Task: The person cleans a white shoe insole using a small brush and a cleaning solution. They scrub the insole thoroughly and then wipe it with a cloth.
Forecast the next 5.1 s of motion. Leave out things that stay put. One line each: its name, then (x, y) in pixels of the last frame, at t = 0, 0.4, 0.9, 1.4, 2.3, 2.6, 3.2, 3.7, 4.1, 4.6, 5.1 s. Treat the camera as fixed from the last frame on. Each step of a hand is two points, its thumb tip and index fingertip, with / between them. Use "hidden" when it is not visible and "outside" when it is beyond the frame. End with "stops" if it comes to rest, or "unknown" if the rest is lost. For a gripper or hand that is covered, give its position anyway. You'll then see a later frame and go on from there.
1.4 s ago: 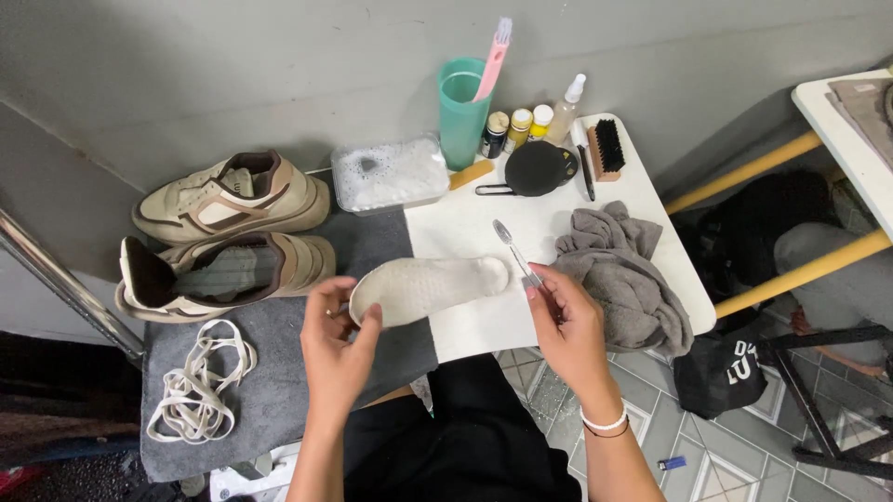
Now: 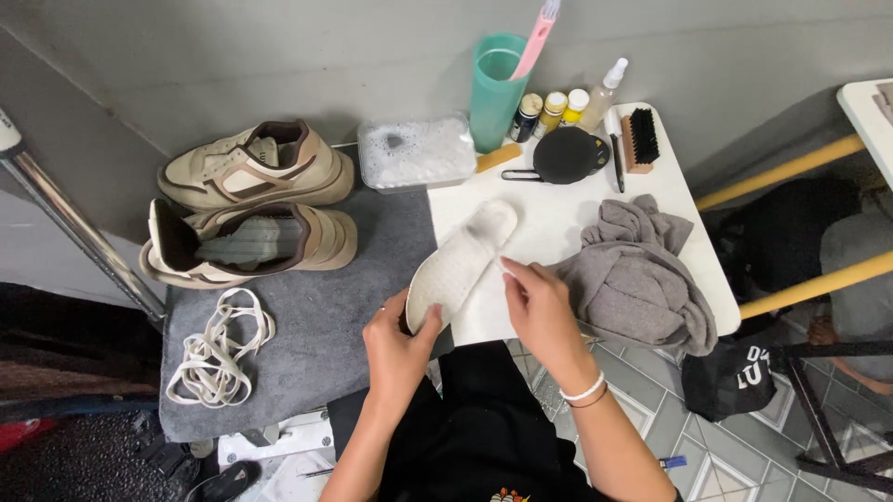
white shoe insole: (459, 264) (461, 260) (464, 257) (459, 245) (455, 253) (446, 257) (454, 251) stops
small white toothbrush: (500, 261) (460, 293) (466, 284) (516, 266) (480, 217) (463, 203) (533, 239) (497, 259) (498, 248) (521, 259) (533, 257)
left hand: (435, 308)/(414, 290) (437, 300)/(418, 282) (431, 301)/(417, 285) (430, 290)/(424, 272) (434, 294)/(414, 273) (431, 296)/(412, 275) (423, 293)/(413, 273) stops
right hand: (507, 279)/(497, 263) (473, 311)/(459, 297) (480, 301)/(465, 287) (527, 283)/(514, 269) (494, 233)/(484, 221) (474, 213)/(467, 196) (544, 251)/(537, 234) (511, 274)/(495, 261) (508, 264)/(495, 251) (531, 280)/(516, 264) (544, 277)/(529, 263)

